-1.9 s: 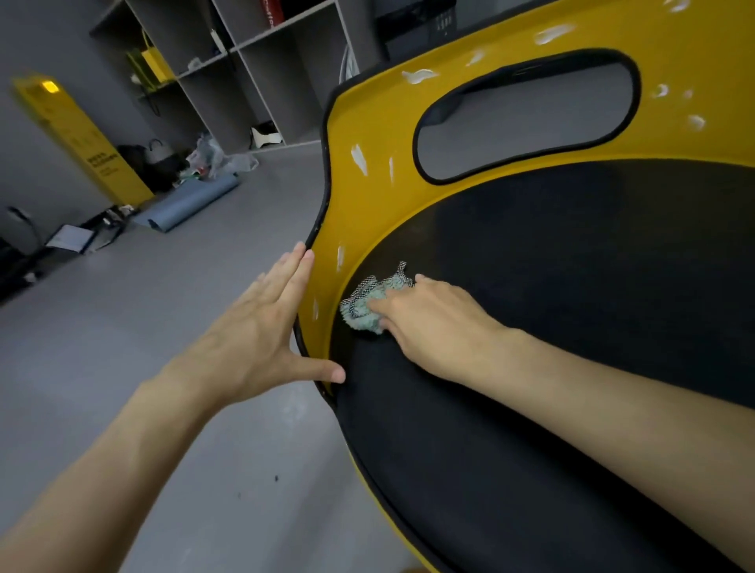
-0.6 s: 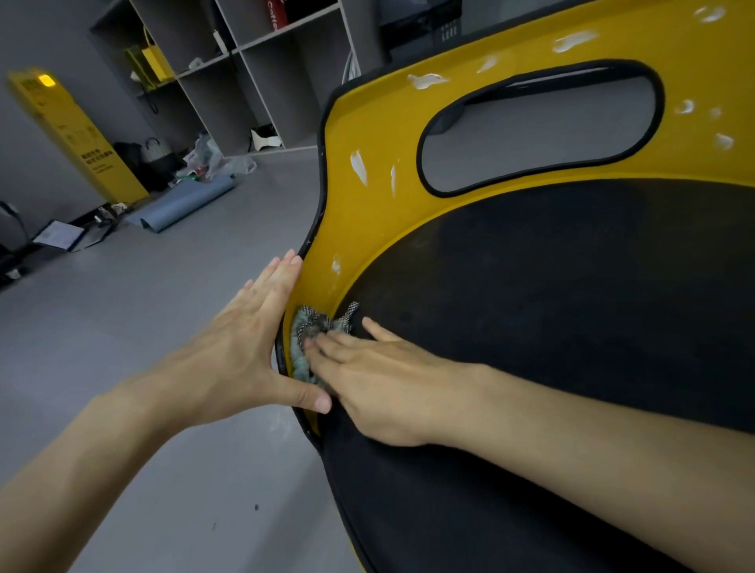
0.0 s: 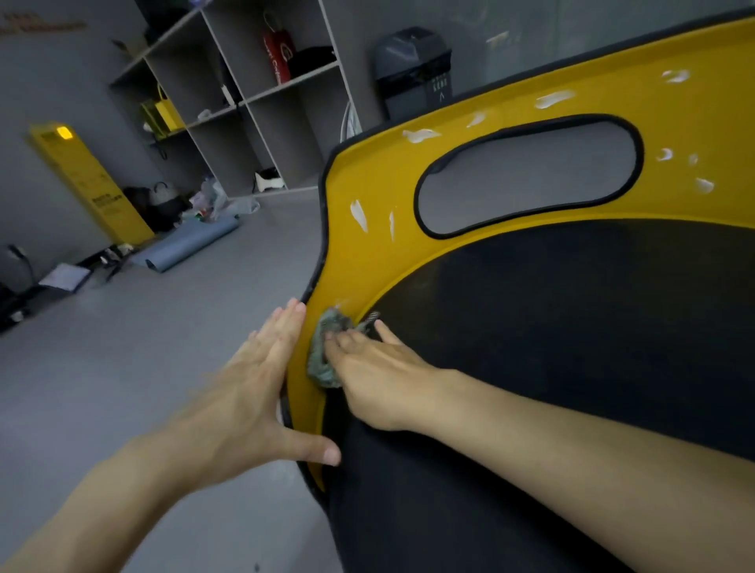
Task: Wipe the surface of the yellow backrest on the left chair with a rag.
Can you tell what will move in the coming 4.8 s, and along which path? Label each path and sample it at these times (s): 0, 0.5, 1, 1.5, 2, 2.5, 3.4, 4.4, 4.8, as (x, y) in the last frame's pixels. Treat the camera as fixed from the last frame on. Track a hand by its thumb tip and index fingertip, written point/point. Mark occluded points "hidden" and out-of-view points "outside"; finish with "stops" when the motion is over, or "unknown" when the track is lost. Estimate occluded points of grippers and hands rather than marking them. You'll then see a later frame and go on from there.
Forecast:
green-grey cleaning rag: (329, 345) (334, 335) (349, 400) (371, 363) (370, 324) (374, 335) (366, 331) (369, 204) (377, 211)
left hand: (343, 457)/(307, 295) (345, 457)/(309, 299) (343, 452)/(307, 300) (342, 455)/(308, 303) (345, 417)/(310, 297) (377, 366)/(335, 259) (349, 302)/(325, 237) (343, 274)/(322, 205) (343, 282)/(324, 205)
right hand: (355, 372)/(331, 319) (360, 360)/(334, 315) (394, 398)/(343, 384) (421, 351)/(372, 340) (394, 327)/(376, 320) (394, 338)/(388, 332) (394, 328)/(368, 327) (351, 250)/(336, 181) (356, 247)/(347, 195)

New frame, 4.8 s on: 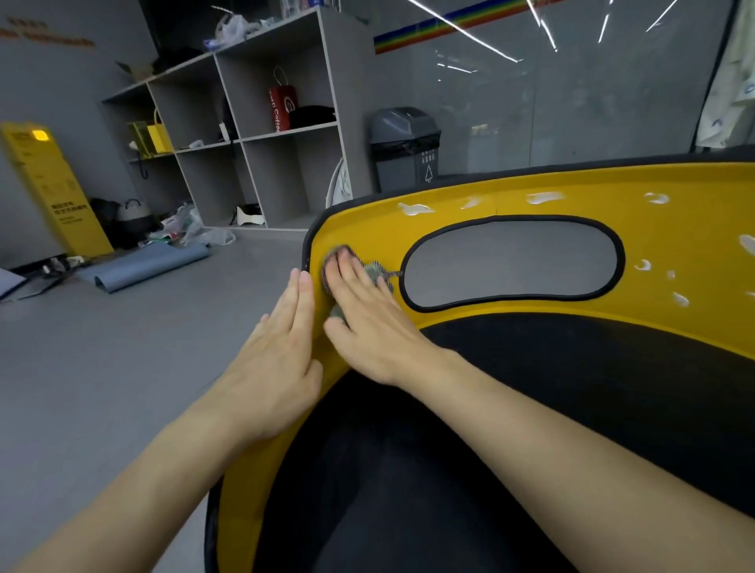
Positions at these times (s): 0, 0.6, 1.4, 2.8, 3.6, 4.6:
green-grey cleaning rag: (360, 278) (392, 330) (397, 323) (431, 260) (408, 251) (427, 278)
left hand: (311, 352)/(303, 265) (342, 350)/(333, 256) (352, 249)/(340, 191) (366, 248)/(344, 196) (376, 254)/(358, 205) (370, 253)/(359, 205)
right hand: (331, 313)/(330, 255) (356, 344)/(371, 300) (366, 345)/(374, 298) (371, 261)/(375, 213) (374, 271)/(389, 217) (345, 291)/(359, 226)

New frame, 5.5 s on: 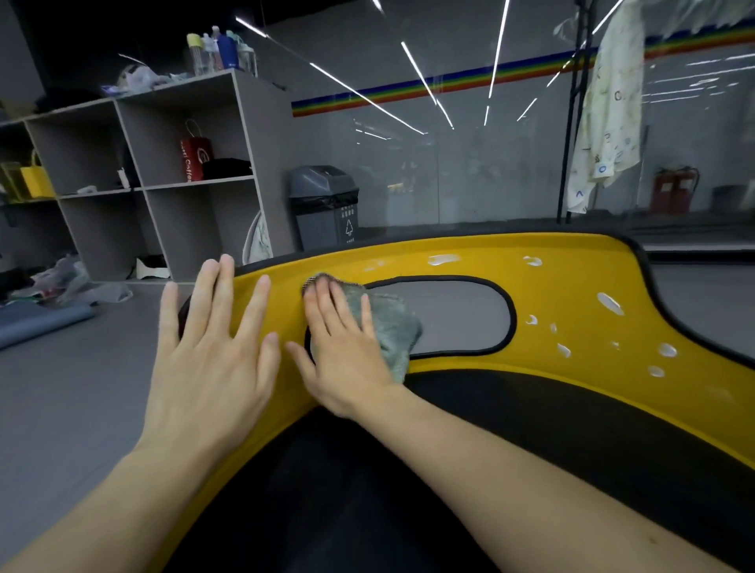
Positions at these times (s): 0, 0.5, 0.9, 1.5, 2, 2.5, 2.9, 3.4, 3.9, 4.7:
green-grey cleaning rag: (380, 325) (413, 318) (390, 351) (416, 317) (445, 307) (456, 311) (479, 308) (487, 296) (451, 309) (519, 357)
left hand: (270, 334)/(253, 279) (354, 295)/(322, 239) (360, 301)/(321, 237) (356, 316)/(326, 234) (354, 326)/(324, 235) (361, 318)/(323, 237) (359, 314)/(324, 235) (355, 310)/(323, 237) (330, 296)/(322, 236) (409, 281)/(390, 219)
right hand: (294, 336)/(315, 284) (365, 321)/(389, 257) (390, 314)/(411, 253) (345, 327)/(357, 261) (375, 319)/(389, 253) (376, 324)/(398, 255) (451, 318)/(477, 255) (441, 311)/(477, 250) (469, 315)/(477, 250) (525, 339)/(518, 281)

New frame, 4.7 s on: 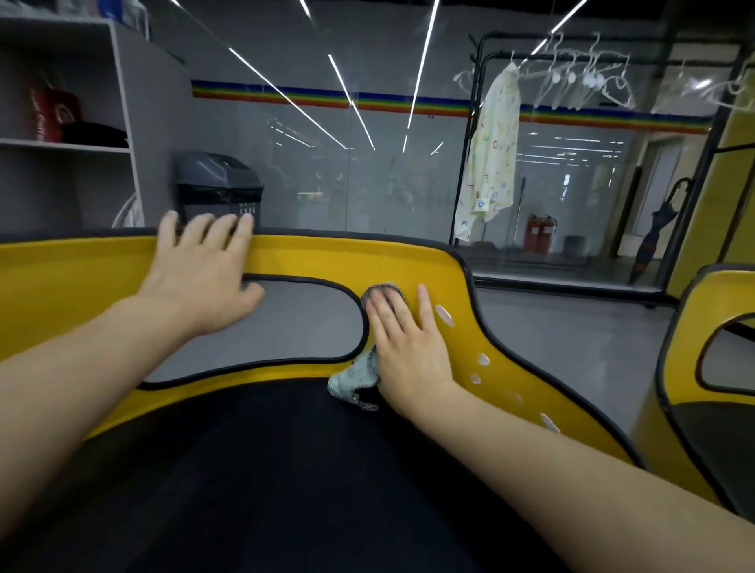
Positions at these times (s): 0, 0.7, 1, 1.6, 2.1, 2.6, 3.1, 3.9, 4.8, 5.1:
green-grey cleaning rag: (363, 366) (402, 322) (406, 317) (407, 314) (407, 330) (397, 314) (414, 303) (384, 346) (421, 349) (424, 374)
left hand: (255, 279)/(239, 209) (393, 345)/(394, 290) (412, 326)/(400, 311) (431, 347)/(409, 301) (446, 350)/(428, 312) (440, 324)/(425, 319) (443, 316)/(402, 287) (423, 306)/(401, 313) (470, 382)/(454, 335) (465, 415)/(436, 382)
right hand: (372, 348)/(369, 289) (430, 318)/(393, 269) (514, 414)/(495, 331) (506, 414)/(498, 327) (486, 400)/(488, 321) (492, 391)/(490, 323) (492, 393)/(491, 323) (492, 386)/(492, 323) (502, 378)/(494, 325) (511, 364)/(492, 326)

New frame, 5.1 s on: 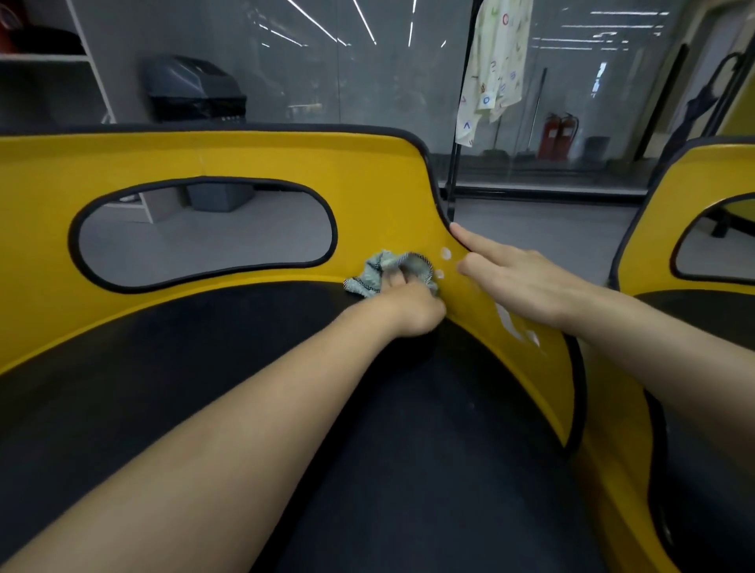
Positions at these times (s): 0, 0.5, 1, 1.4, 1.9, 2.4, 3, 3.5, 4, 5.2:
green-grey cleaning rag: (392, 272) (389, 270) (383, 258) (369, 253) (355, 273) (394, 283) (413, 293) (407, 293) (409, 291) (413, 291)
left hand: (427, 306)/(405, 280) (433, 290)/(418, 275) (432, 275)/(417, 257) (409, 273)/(400, 260) (415, 295)/(405, 297) (444, 314)/(440, 310) (464, 340)/(453, 329) (436, 326)/(417, 317) (459, 322)/(460, 311) (485, 338)/(480, 293)
right hand: (458, 249)/(447, 215) (467, 244)/(446, 215) (470, 246)/(449, 216) (471, 241)/(449, 216) (471, 240)/(449, 215) (472, 242)/(448, 215) (477, 234)/(449, 216) stops

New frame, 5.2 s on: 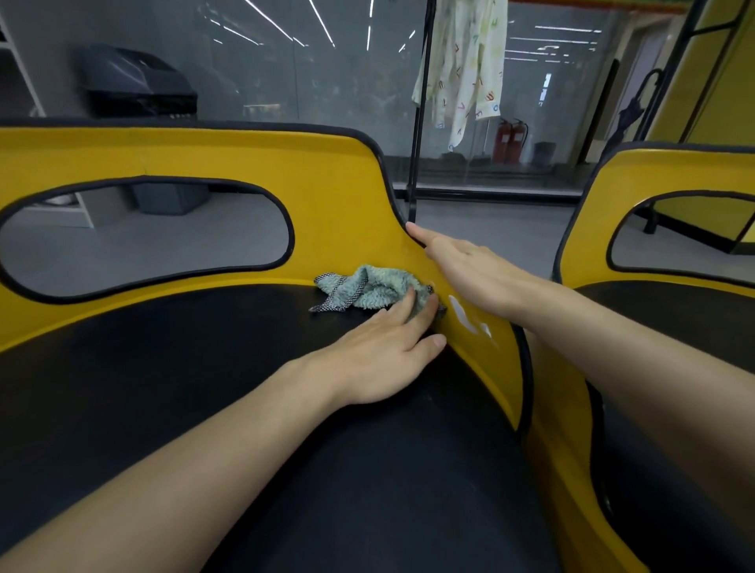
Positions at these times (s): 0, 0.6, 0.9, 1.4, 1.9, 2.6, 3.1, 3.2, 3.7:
green-grey cleaning rag: (372, 289) (380, 292) (388, 292) (402, 312) (406, 316) (372, 272) (362, 277) (374, 298) (392, 290)
left hand: (442, 333)/(436, 289) (442, 334)/(434, 282) (464, 342)/(458, 279) (490, 377)/(488, 314) (471, 389)/(492, 323) (427, 304)/(422, 240) (414, 319)/(411, 266) (436, 348)/(438, 298) (464, 338)/(464, 278)
right hand: (431, 231)/(404, 218) (450, 280)/(440, 238) (463, 368)/(464, 262) (459, 384)/(473, 255) (493, 333)/(473, 262) (505, 336)/(477, 256) stops

